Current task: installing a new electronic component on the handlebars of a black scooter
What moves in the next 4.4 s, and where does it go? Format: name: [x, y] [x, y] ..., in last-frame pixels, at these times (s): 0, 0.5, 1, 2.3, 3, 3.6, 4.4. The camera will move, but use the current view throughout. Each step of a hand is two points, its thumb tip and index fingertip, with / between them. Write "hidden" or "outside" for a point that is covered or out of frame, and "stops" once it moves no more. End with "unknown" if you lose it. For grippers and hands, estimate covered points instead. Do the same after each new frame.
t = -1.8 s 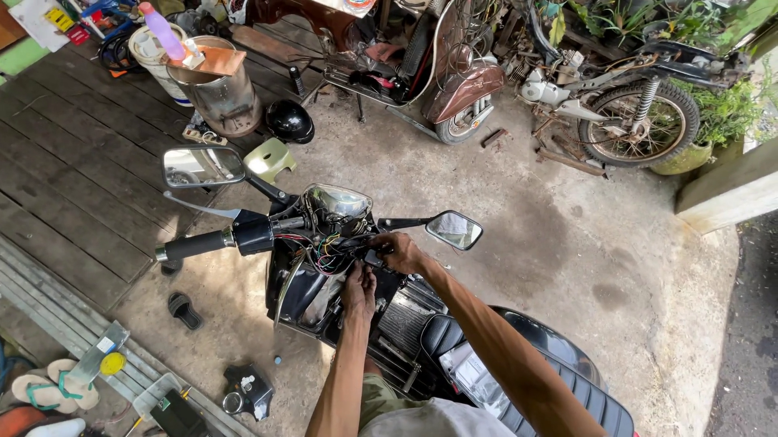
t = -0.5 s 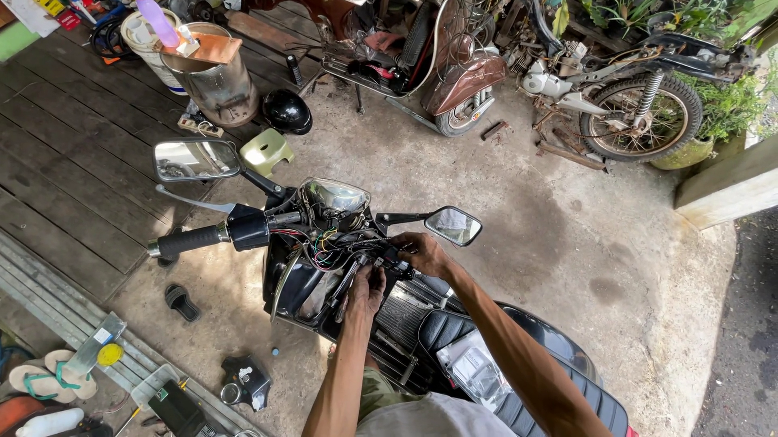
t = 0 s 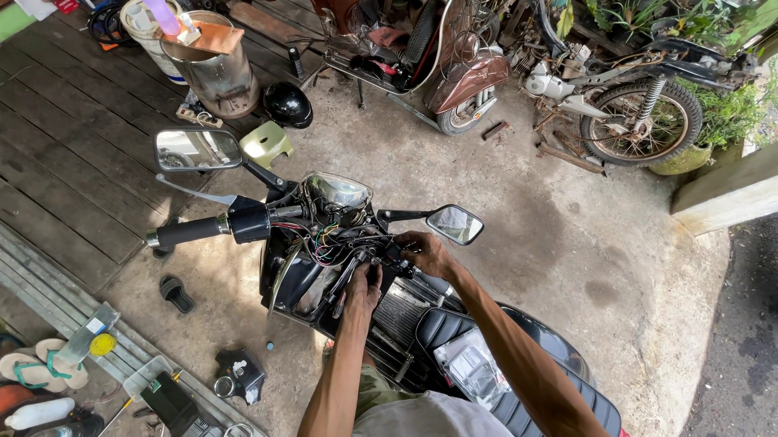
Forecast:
small black electronic module with bracket and cable: [391, 252] [391, 252] [390, 258] [393, 253] [384, 267] [374, 262] [398, 317]
left hand: [370, 261]/[370, 263] [367, 262]/[367, 262] [372, 253]/[369, 255] [370, 254]/[368, 257] [382, 263]/[375, 249] [375, 270]/[370, 253] [388, 323]/[395, 308]
right hand: [399, 254]/[392, 241] [401, 255]/[396, 242] [398, 262]/[392, 249] [404, 257]/[401, 245] [392, 271]/[386, 259] [380, 267]/[378, 254] [407, 326]/[400, 311]

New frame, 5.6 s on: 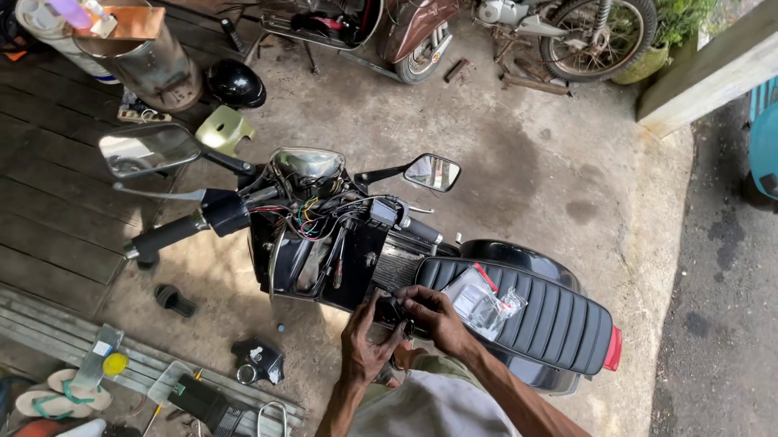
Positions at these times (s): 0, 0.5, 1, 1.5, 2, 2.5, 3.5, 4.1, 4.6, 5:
small black electronic module with bracket and cable: [388, 311] [365, 361] [376, 385] [394, 384] [398, 389] [405, 392] [411, 389] [404, 391] [401, 388] [401, 370]
left hand: [403, 326]/[377, 290] [378, 374]/[355, 336] [395, 396]/[369, 358] [410, 394]/[373, 356] [430, 420]/[366, 380] [420, 407]/[390, 376] [411, 411]/[398, 385] [393, 408]/[386, 378] [383, 403]/[377, 373] [376, 391]/[370, 366]
right hand: [404, 302]/[396, 298] [382, 354]/[374, 352] [379, 393]/[382, 386] [401, 386]/[395, 380] [406, 388]/[407, 356] [413, 390]/[401, 376] [426, 384]/[413, 371] [414, 388]/[412, 373] [409, 390]/[419, 377] [414, 374]/[417, 357]

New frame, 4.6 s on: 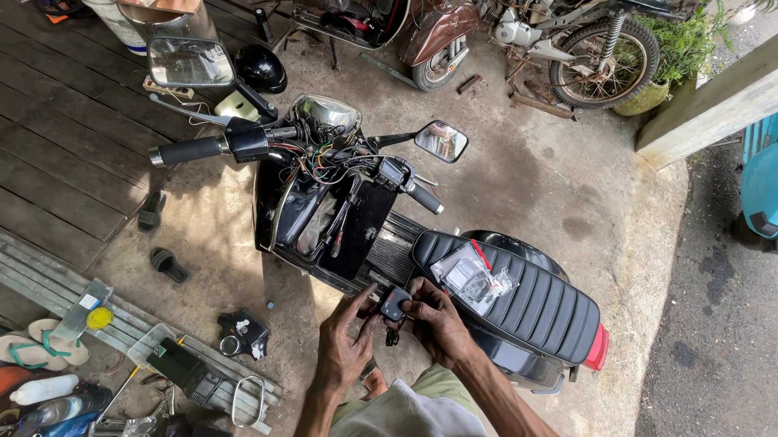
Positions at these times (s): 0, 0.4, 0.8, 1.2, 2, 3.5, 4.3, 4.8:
small black electronic module with bracket and cable: [395, 303] [397, 283] [399, 278] [396, 280] [405, 275] [481, 281] [538, 291] [536, 298]
left hand: [376, 316]/[374, 285] [372, 298]/[369, 271] [378, 302]/[357, 261] [389, 304]/[363, 264] [385, 294]/[406, 307] [446, 307]/[445, 309] [454, 284]/[446, 261] [484, 271]/[474, 253]
right hand: [403, 306]/[413, 296] [409, 289]/[413, 276] [409, 278]/[398, 261] [401, 271]/[384, 263] [411, 268]/[391, 258] [488, 279]/[487, 272] [544, 285]/[543, 284] [544, 290]/[541, 291]

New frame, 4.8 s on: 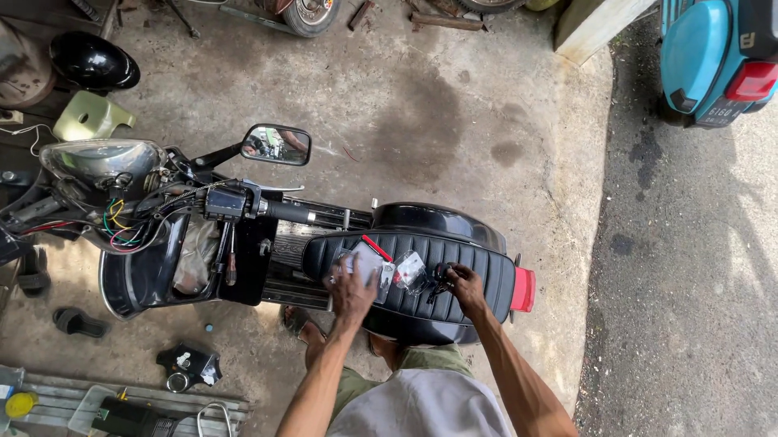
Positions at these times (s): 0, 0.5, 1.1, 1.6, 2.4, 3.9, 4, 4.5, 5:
small black electronic module with bracket and cable: [442, 276] [436, 271] [418, 282] [430, 276] [426, 276] hidden hidden hidden hidden
small clear zip bag with red connectors: [410, 272] [410, 261] [406, 270] [406, 270] [410, 263] [413, 296] [412, 299] [392, 306] [379, 306]
left hand: [374, 273]/[359, 255] [407, 273]/[399, 248] [360, 278]/[333, 267] [376, 276]/[354, 262] [406, 271]/[403, 265] [390, 324]/[385, 295] [384, 325]/[378, 296] [365, 327]/[352, 301] [349, 345]/[337, 319]
right hand: [447, 268]/[448, 265] [432, 271]/[436, 262] [418, 277]/[424, 261] [442, 268]/[438, 264] [443, 285]/[442, 274] [436, 279]/[418, 282] [436, 284]/[416, 290] [422, 300]/[404, 313] [387, 335]/[382, 310]

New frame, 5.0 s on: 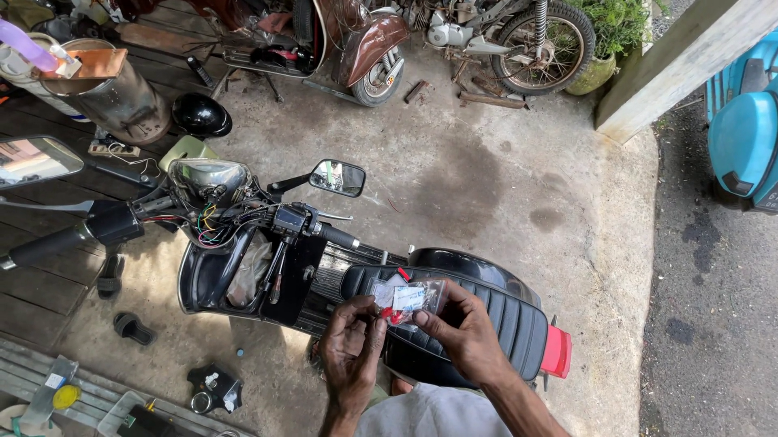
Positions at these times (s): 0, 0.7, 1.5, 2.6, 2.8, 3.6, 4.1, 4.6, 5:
small clear zip bag with red connectors: [408, 301] [403, 305] [404, 306] [401, 325] [394, 326] [363, 318] [378, 321] [382, 321] [385, 323]
left hand: [380, 323]/[373, 300] [391, 329]/[375, 300] [380, 332]/[369, 304] [386, 336]/[382, 326] [380, 332]/[378, 330] [351, 324]/[354, 319] [366, 327]/[368, 325] [371, 328]/[373, 325] [374, 331]/[376, 329]
right hand: [413, 315]/[411, 298] [407, 311]/[398, 293] [409, 310]/[408, 302] [404, 319]/[404, 320] [403, 319]/[401, 315] [469, 315]/[472, 305] [466, 316]/[470, 309] [469, 320]/[472, 316] [471, 312]/[479, 305]

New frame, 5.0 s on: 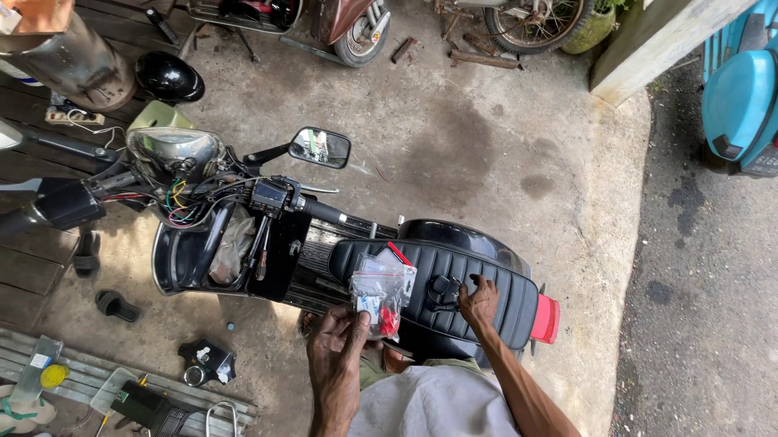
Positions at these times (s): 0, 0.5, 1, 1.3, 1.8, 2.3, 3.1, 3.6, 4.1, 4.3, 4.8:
small clear zip bag with red connectors: [377, 305] [381, 306] [385, 317] [391, 311] [403, 301] [394, 302] [392, 307] [406, 294] [392, 281] [394, 285] [388, 287]
left hand: [366, 315]/[368, 313] [366, 314]/[371, 309] [355, 319]/[369, 310] [369, 304]/[374, 298] [387, 314]/[385, 302] [391, 314]/[383, 287] [401, 322]/[393, 289] [376, 325]/[367, 308] [351, 326]/[346, 317] [357, 326]/[350, 318] [358, 321]/[350, 319]
right hand: [463, 285]/[471, 277] [415, 312]/[400, 306] [406, 314]/[403, 324] [408, 305]/[415, 318] [410, 291]/[412, 299] [395, 300]/[396, 315] [405, 309]/[401, 324] [422, 292]/[420, 304] [402, 269]/[396, 279] [402, 272]/[400, 279] [393, 280]/[396, 275]

